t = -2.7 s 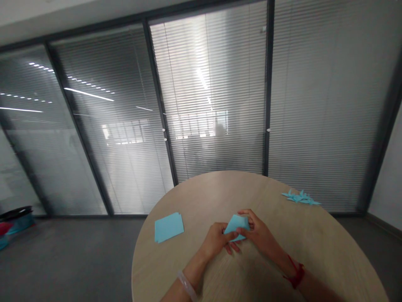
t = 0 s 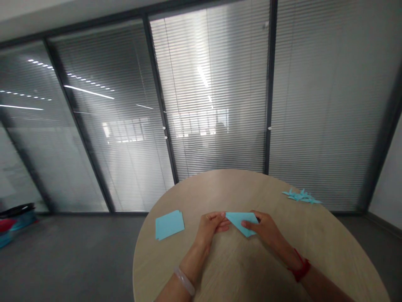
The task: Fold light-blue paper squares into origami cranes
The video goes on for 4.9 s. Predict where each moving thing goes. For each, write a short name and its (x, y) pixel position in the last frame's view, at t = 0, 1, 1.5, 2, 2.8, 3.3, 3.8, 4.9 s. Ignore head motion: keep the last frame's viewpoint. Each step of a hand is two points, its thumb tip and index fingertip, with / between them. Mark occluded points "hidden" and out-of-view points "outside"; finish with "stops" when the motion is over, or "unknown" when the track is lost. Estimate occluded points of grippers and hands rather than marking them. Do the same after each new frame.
left hand: (227, 213)/(230, 216) (222, 209)/(228, 214) (222, 208)/(223, 215) (227, 210)/(231, 215) (231, 213)/(234, 222) (235, 217)/(237, 224) (233, 217)/(235, 220) (239, 223)/(239, 231)
right hand: (242, 222)/(247, 225) (241, 224)/(243, 224) (239, 226)/(242, 226) (238, 226)/(240, 225) (238, 226)/(241, 226) (238, 226)/(242, 226) (238, 226)/(236, 224) (239, 226)/(239, 226)

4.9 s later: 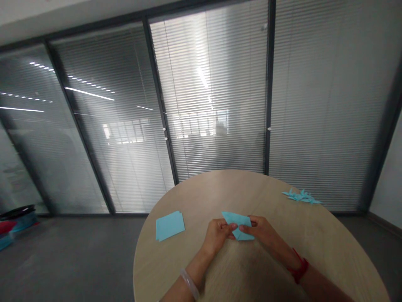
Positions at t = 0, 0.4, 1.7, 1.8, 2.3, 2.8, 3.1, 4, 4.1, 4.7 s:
light-blue folded origami paper: (240, 225) (240, 223) (240, 219) (240, 218) (236, 216) (234, 225) (242, 237) (239, 228) (239, 228) (232, 231)
left hand: (239, 224)/(239, 232) (240, 225)/(238, 234) (238, 225)/(236, 240) (238, 224)/(236, 237) (232, 221)/(225, 204) (228, 214)/(230, 221) (236, 223)/(241, 226) (234, 218)/(232, 226) (236, 219)/(237, 222) (224, 211)/(229, 219)
right hand: (239, 227)/(239, 227) (239, 225)/(240, 226) (242, 217)/(243, 224) unknown

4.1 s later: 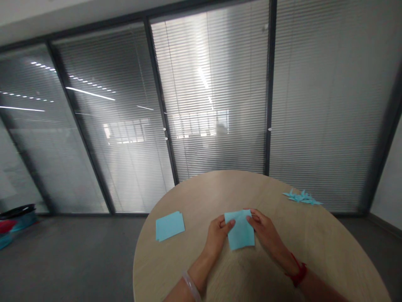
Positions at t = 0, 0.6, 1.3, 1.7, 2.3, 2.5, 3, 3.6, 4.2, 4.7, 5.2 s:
light-blue folded origami paper: (240, 229) (233, 231) (231, 231) (230, 233) (234, 232) (235, 232) (234, 234) (234, 236) (234, 237) (232, 239) (235, 243)
left hand: (237, 220)/(237, 223) (225, 212)/(230, 220) (224, 212)/(228, 215) (228, 214)/(230, 218) (233, 218)/(234, 219) (235, 219)/(235, 219) (234, 216)/(235, 223) (232, 214)/(234, 222) (231, 214)/(233, 220) (226, 210)/(231, 223) (233, 216)/(233, 226)
right hand: (245, 216)/(242, 213) (244, 226)/(234, 218) (244, 230)/(231, 223) (243, 231)/(230, 224) (241, 220)/(240, 233) (239, 223)/(242, 237) (238, 225)/(239, 236) (237, 226)/(240, 238) (237, 227)/(241, 240) (236, 230)/(243, 242) (237, 229)/(247, 240)

